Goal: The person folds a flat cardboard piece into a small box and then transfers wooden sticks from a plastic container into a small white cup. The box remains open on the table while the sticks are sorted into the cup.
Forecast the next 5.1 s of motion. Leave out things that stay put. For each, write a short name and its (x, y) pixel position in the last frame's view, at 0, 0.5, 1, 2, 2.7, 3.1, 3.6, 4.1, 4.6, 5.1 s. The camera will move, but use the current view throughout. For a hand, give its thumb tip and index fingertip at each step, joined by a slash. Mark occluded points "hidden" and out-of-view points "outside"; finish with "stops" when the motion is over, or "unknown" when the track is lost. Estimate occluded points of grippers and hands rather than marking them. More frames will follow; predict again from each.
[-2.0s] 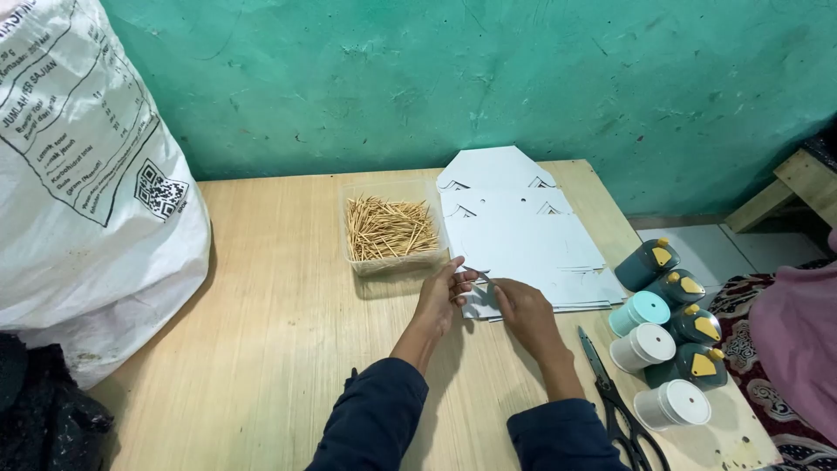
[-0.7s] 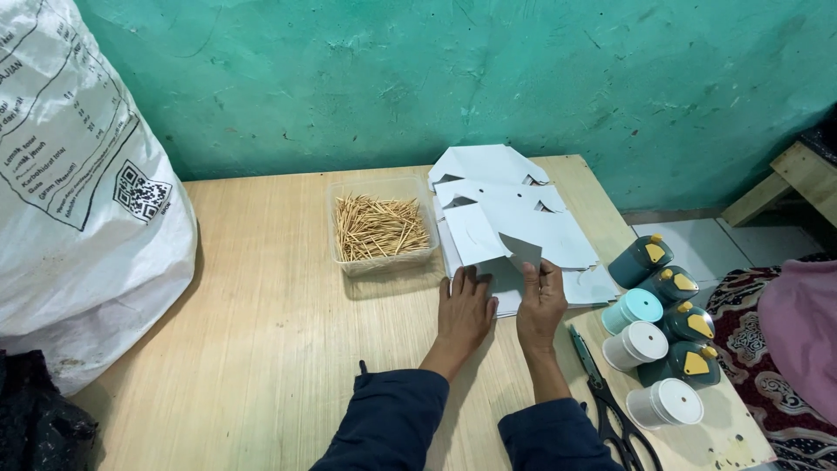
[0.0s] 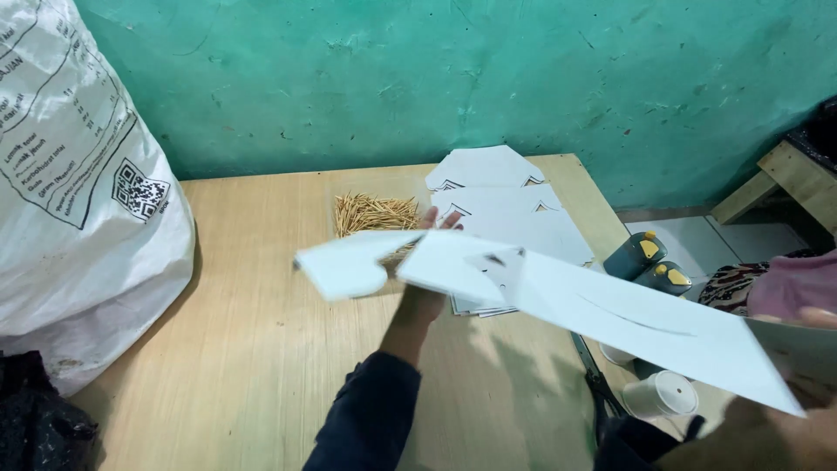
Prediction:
white and grey folding cardboard box: (451, 297) (407, 366) (369, 425) (346, 409) (350, 407) (346, 403) (342, 403) (336, 403) (337, 405) (329, 402)
left hand: (439, 243)/(437, 215) (303, 430)/(318, 449) outside outside/(377, 467) (378, 446)/(378, 437) (379, 448)/(381, 438) (391, 446)/outside outside/(332, 444) outside (321, 465)/(315, 454)

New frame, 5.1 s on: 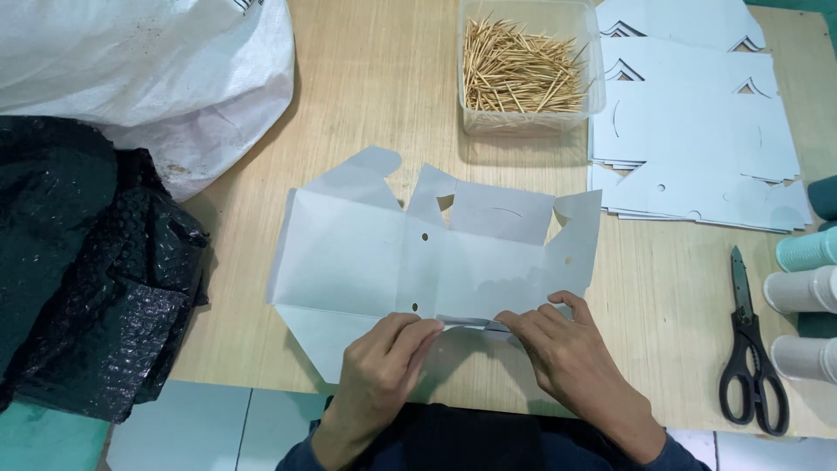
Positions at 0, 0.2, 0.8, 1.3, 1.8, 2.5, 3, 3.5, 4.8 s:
white and grey folding cardboard box: (442, 270) (445, 265) (470, 263) (479, 256) (504, 282) (532, 273) (530, 260) (533, 258) (511, 253)
left hand: (436, 332)/(433, 321) (437, 320)/(456, 325) (464, 318)/(475, 334) (460, 335)/(468, 346) (409, 287)/(409, 309) (476, 253)/(479, 242) (495, 347)/(465, 339) (488, 299)/(459, 319) (501, 291)/(497, 312)
right hand: (532, 330)/(501, 320) (530, 334)/(498, 323) (511, 338)/(494, 321) (490, 353)/(493, 345) (648, 341)/(607, 318) (544, 350)/(525, 346) (535, 358)/(517, 335) (593, 345)/(559, 327) (514, 306)/(508, 297)

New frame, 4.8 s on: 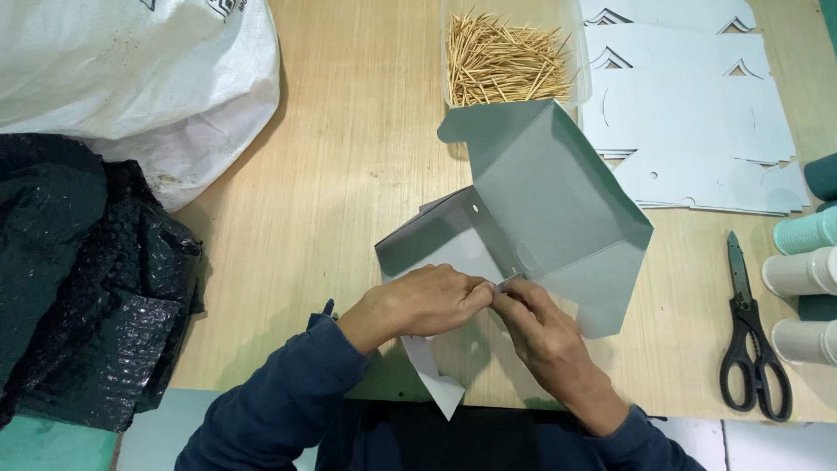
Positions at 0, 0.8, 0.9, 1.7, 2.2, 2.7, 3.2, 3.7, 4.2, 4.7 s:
white and grey folding cardboard box: (497, 249) (495, 249) (492, 249) (496, 246) (494, 245) (494, 241) (473, 234) stops
left hand: (487, 287)/(487, 309) (434, 369)/(421, 366) (443, 354)/(432, 348) (437, 327)/(436, 325) (456, 314)/(447, 303) (461, 305)/(443, 312) (406, 250)/(386, 214) (411, 273)/(408, 270) (415, 271)/(411, 278) (401, 270)/(408, 292)
right hand: (503, 302)/(496, 293) (492, 302)/(483, 295) (494, 301)/(483, 292) (486, 303)/(478, 294) (495, 314)/(475, 295) (508, 296)/(487, 273) (519, 302)/(483, 282) (530, 273)/(515, 238) (519, 281)/(542, 230) (524, 280)/(540, 295)

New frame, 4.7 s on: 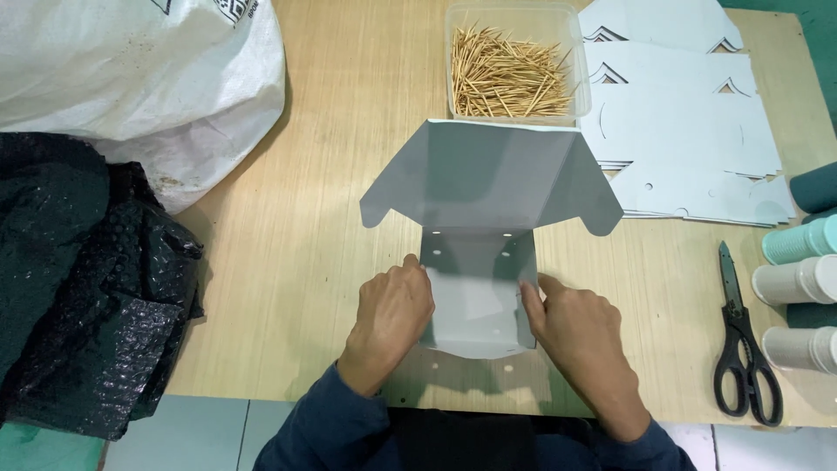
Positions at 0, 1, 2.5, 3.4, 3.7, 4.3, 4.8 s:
white and grey folding cardboard box: (479, 241) (347, 171) (335, 168) stops
small white cup: (795, 349) (795, 349) (562, 290) (525, 280) (521, 272) (528, 223) (523, 206)
round white lid with a hole: hidden hidden (571, 278) (530, 271) (529, 262) (597, 209) (577, 202)
left hand: (405, 275)/(412, 297) (298, 202)/(289, 213) (572, 307)/(549, 268) (529, 290)/(519, 247) (531, 286)/(510, 234) (540, 251)/(527, 195) (536, 231)/(521, 177)
right hand: (528, 287)/(543, 301) (397, 208)/(407, 231) (569, 302)/(587, 277) (511, 291)/(523, 254) (510, 281)/(524, 238) (583, 215)/(601, 188) (559, 199)/(582, 192)

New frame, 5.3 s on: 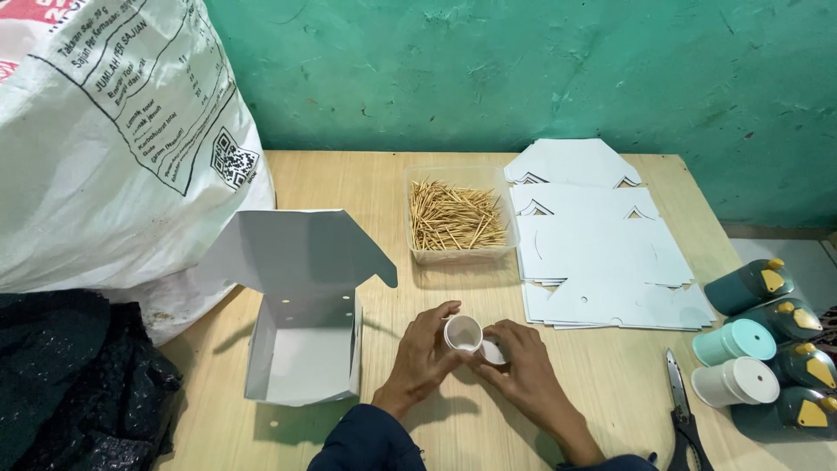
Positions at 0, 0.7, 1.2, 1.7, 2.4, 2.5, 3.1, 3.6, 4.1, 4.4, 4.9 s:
clear plastic container of wooden sticks: (458, 216) (459, 227) (469, 263) stops
left hand: (468, 354)/(458, 307) (439, 286)/(446, 261) (455, 338)/(453, 322) (471, 344)/(462, 328) (454, 271)/(460, 265) (458, 269)/(464, 262) (463, 273)/(469, 267) (464, 263)/(465, 266) stops
right hand: (474, 364)/(484, 334) (502, 276)/(495, 259) (521, 331)/(516, 311) (503, 345)/(503, 329) (480, 274)/(483, 274) (484, 272)/(486, 273) (505, 277)/(507, 280) (490, 271)/(486, 265) (496, 276)/(496, 277) (488, 271)/(487, 268) (492, 272)/(490, 269)

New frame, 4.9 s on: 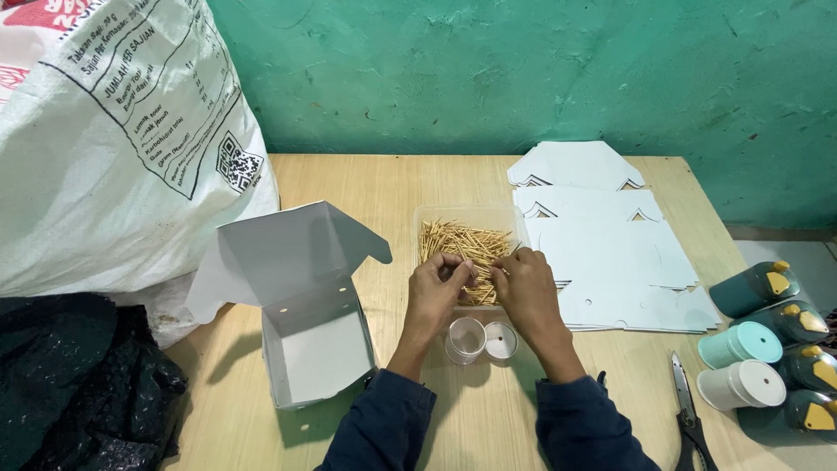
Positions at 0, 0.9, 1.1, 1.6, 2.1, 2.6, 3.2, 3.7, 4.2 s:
small bunch of wooden sticks: (468, 263) (475, 260) (476, 262) (472, 260) (471, 259) (471, 260) (465, 252) (466, 250) (489, 287)
left hand: (471, 263)/(469, 264) (475, 267)/(473, 261) (476, 267)/(474, 261) (477, 266)/(473, 262) (474, 263)/(469, 258) (472, 261)/(469, 258) (466, 255)/(463, 254) (470, 258)/(467, 257) (483, 299)/(483, 294)
right hand: (494, 272)/(492, 268) (479, 267)/(477, 263) (479, 266)/(476, 260) (494, 270)/(495, 268) (495, 266)/(498, 270) (515, 258)/(516, 257) (474, 269)/(476, 267) (474, 272)/(475, 268) (494, 277)/(494, 264)

